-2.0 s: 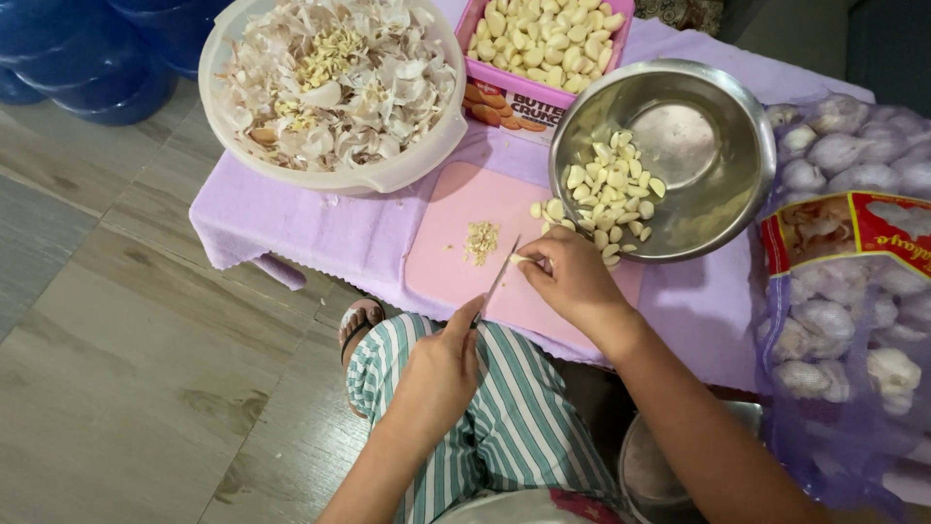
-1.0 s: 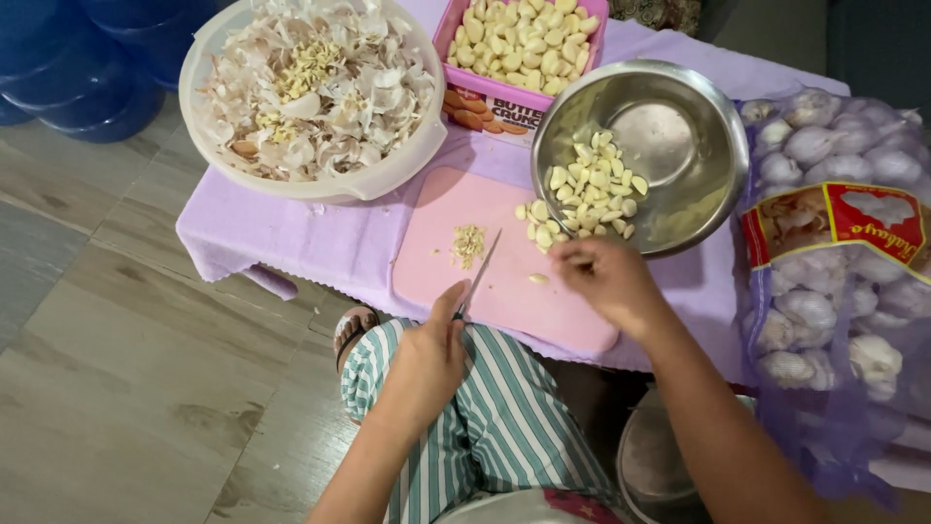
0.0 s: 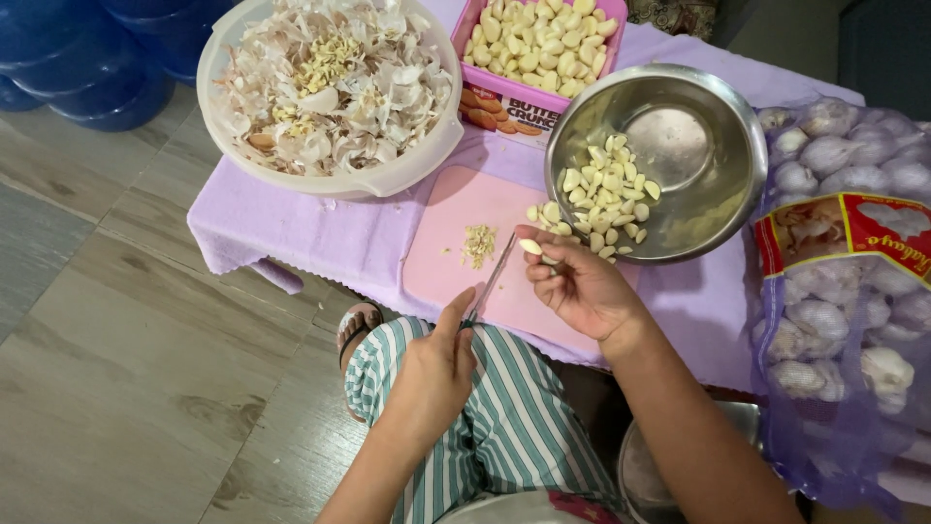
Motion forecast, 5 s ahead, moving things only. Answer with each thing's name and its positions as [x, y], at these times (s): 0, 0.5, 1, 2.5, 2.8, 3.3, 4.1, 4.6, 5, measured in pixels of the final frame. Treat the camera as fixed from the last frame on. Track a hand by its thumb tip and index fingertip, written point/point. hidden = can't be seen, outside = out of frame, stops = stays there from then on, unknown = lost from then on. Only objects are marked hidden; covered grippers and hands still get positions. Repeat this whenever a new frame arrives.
small paring knife: [489, 282] [477, 275] [473, 269] [484, 277] [483, 278] [486, 283] [478, 274] stops
few peeled garlic cloves: [537, 250] [531, 266] [512, 246] [529, 265] [515, 260] [508, 265] [548, 162] hidden hidden
right hand: [544, 252]/[518, 232] [510, 275]/[505, 259] [506, 261]/[504, 236] [518, 267]/[513, 256] [509, 265]/[507, 256] [511, 266]/[509, 259] [562, 124]/[543, 130] [564, 198]/[566, 220] [540, 224]/[540, 213]

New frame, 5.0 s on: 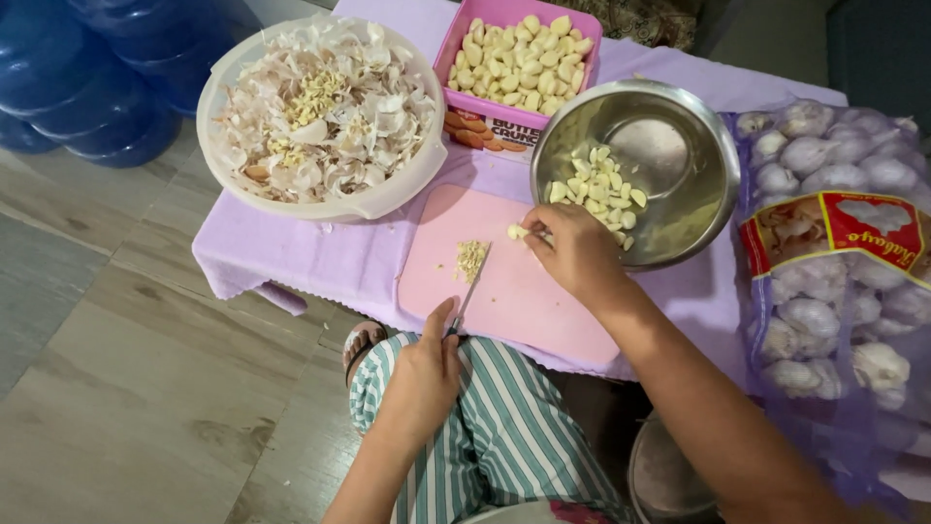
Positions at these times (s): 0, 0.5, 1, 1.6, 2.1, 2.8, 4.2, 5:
handful of peeled garlic cloves: [518, 231] [506, 271] [506, 271] [510, 268] [515, 240] [500, 266] [522, 250] [515, 263]
left hand: [452, 341]/[452, 301] [456, 347]/[454, 305] [458, 355]/[467, 310] [462, 344]/[472, 306] [453, 344]/[455, 303] [455, 348]/[467, 313] [453, 346]/[456, 301] [461, 350]/[460, 307]
right hand: [528, 237]/[526, 227] [503, 277]/[499, 266] [503, 276]/[501, 272] [505, 276]/[505, 262] [516, 237]/[505, 230] [496, 272]/[497, 264] [520, 253]/[516, 249] [495, 270]/[498, 264]

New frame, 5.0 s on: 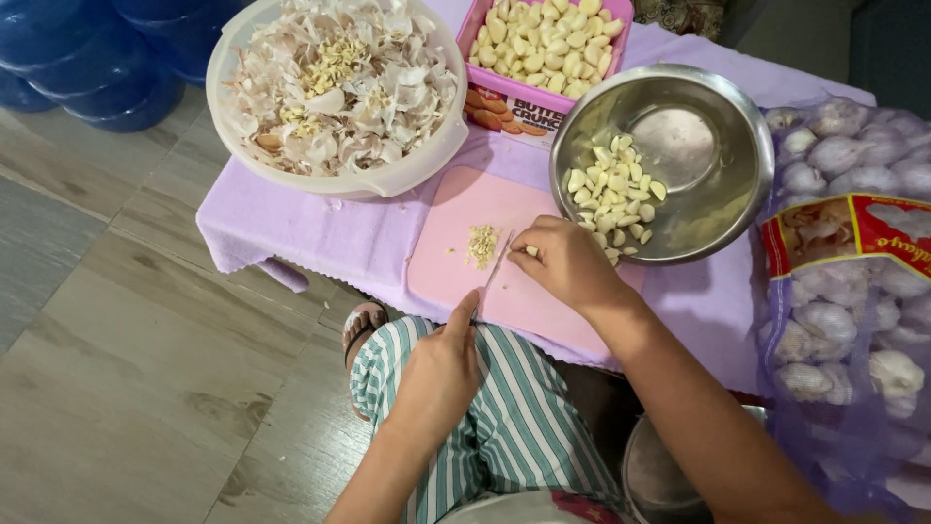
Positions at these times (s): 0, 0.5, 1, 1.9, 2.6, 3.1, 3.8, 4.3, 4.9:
handful of peeled garlic cloves: [529, 250] [526, 257] [529, 255] [549, 261] [531, 260] [531, 258] [513, 262] [573, 94] hidden
left hand: [470, 336]/[472, 291] [471, 337]/[475, 294] [473, 330]/[484, 290] [464, 327]/[476, 291] [472, 329]/[486, 293] [479, 320]/[494, 287] [459, 315]/[462, 273] [456, 319]/[456, 272] [465, 327]/[466, 280]
right hand: [508, 256]/[511, 250] [510, 257]/[513, 253] [516, 255]/[515, 253] [556, 268]/[540, 253] [521, 268]/[518, 256] [521, 267]/[516, 248] [493, 267]/[490, 255] [582, 55]/[568, 41] [552, 239]/[546, 221]

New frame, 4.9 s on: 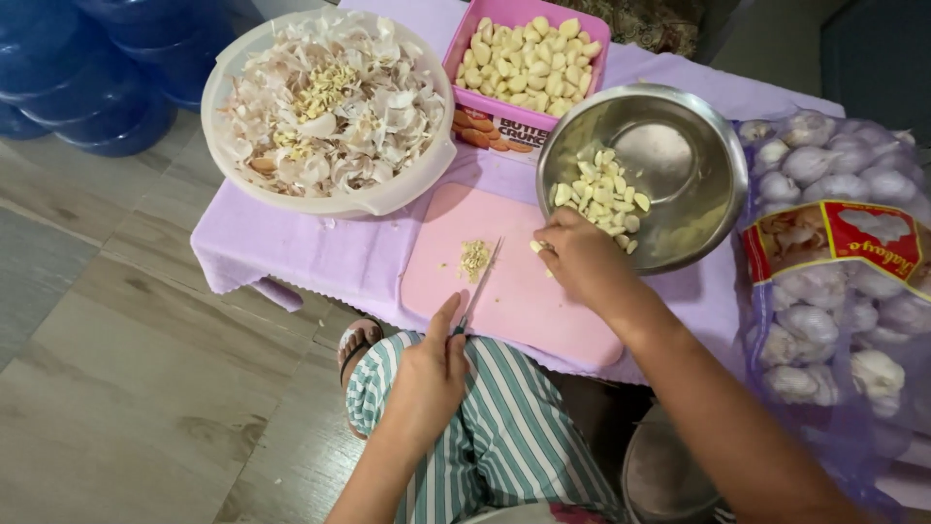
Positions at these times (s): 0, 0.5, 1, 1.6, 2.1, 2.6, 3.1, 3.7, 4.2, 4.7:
small paring knife: [479, 287] [483, 291] [486, 294] [491, 290] [499, 276] [478, 277] [479, 283] [480, 289] [484, 287] [486, 279]
peeled garlic clove: [537, 246] [522, 262] [519, 261] [513, 257] [514, 258] [525, 245] [497, 258] stops
left hand: [458, 341]/[458, 295] [463, 345]/[463, 300] [466, 347]/[466, 303] [469, 344]/[479, 305] [478, 334]/[489, 293] [463, 331]/[464, 290] [462, 340]/[467, 302] [463, 346]/[465, 308] [455, 355]/[466, 313] [464, 344]/[477, 303]
right hand: [540, 252]/[534, 235] [523, 274]/[515, 251] [514, 268]/[514, 257] [513, 264]/[512, 253] [515, 266]/[513, 253] [532, 241]/[525, 229] [501, 264]/[500, 248] [502, 267]/[500, 254] [500, 265]/[502, 260] [500, 269]/[504, 262]

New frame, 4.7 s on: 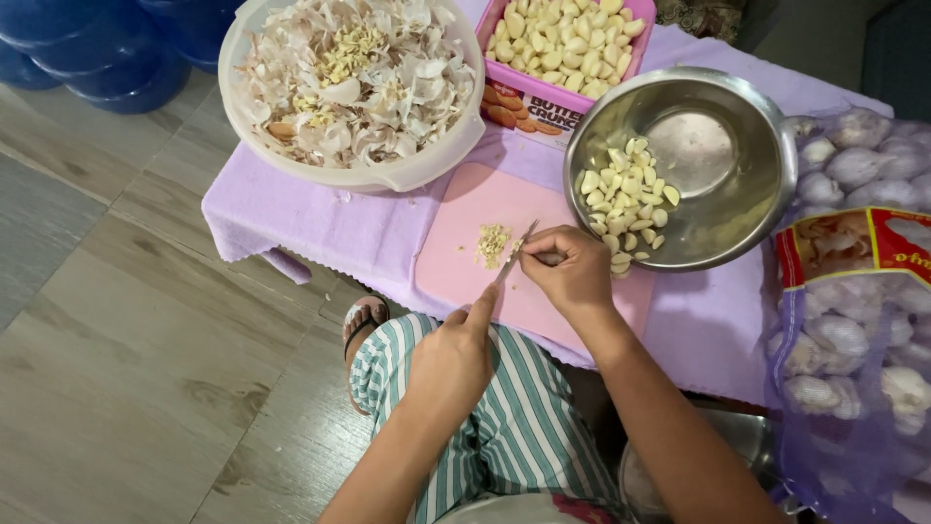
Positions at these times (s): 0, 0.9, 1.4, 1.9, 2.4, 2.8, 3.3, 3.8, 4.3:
left hand: [479, 330]/[494, 289] [475, 320]/[489, 291] [476, 326]/[492, 296] [487, 317]/[500, 292] [471, 313]/[479, 272] [468, 325]/[470, 278] [470, 333]/[471, 288] stops
right hand: [520, 255]/[525, 249] [527, 259]/[549, 236] [530, 261]/[540, 230] [531, 262]/[536, 229] [538, 247]/[552, 207] [592, 58]/[608, 14] [530, 284]/[532, 277] [530, 273]/[525, 261] [594, 176]/[583, 167]

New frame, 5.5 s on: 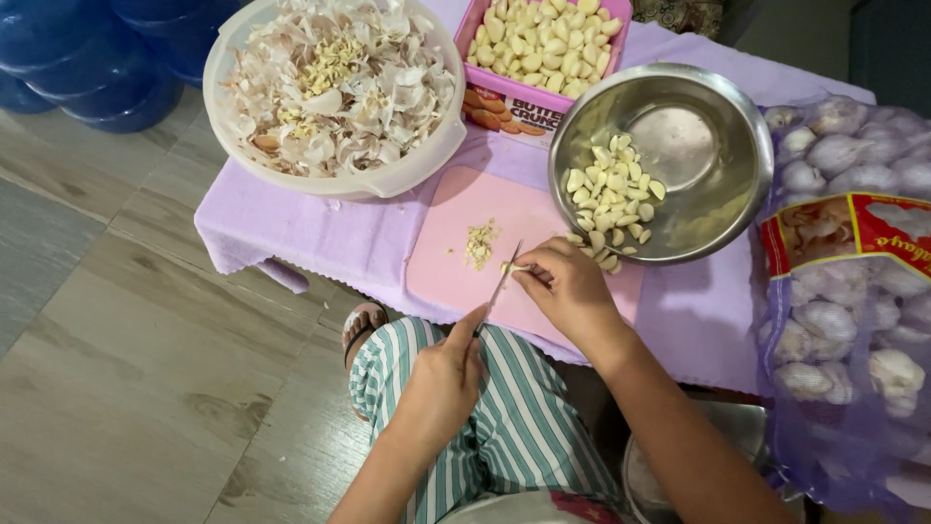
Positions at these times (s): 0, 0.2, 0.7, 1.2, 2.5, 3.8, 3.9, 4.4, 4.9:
small paring knife: [499, 285] [498, 286] [486, 266] [487, 263] [492, 278] [494, 281] [494, 281] [492, 283] [503, 288]
left hand: [473, 347]/[485, 308] [471, 349]/[485, 306] [464, 320]/[471, 280] [458, 313]/[467, 276] [470, 335]/[477, 297] [470, 333]/[479, 294] [471, 335]/[478, 296] [468, 336]/[475, 298] [478, 346]/[487, 302]
right hand: [515, 275]/[517, 265] [513, 274]/[517, 263] [521, 265]/[521, 253] [601, 141]/[591, 146] [518, 267]/[517, 258] [554, 264]/[554, 251] [544, 266]/[550, 252] [536, 274]/[532, 258] [523, 275]/[528, 266]

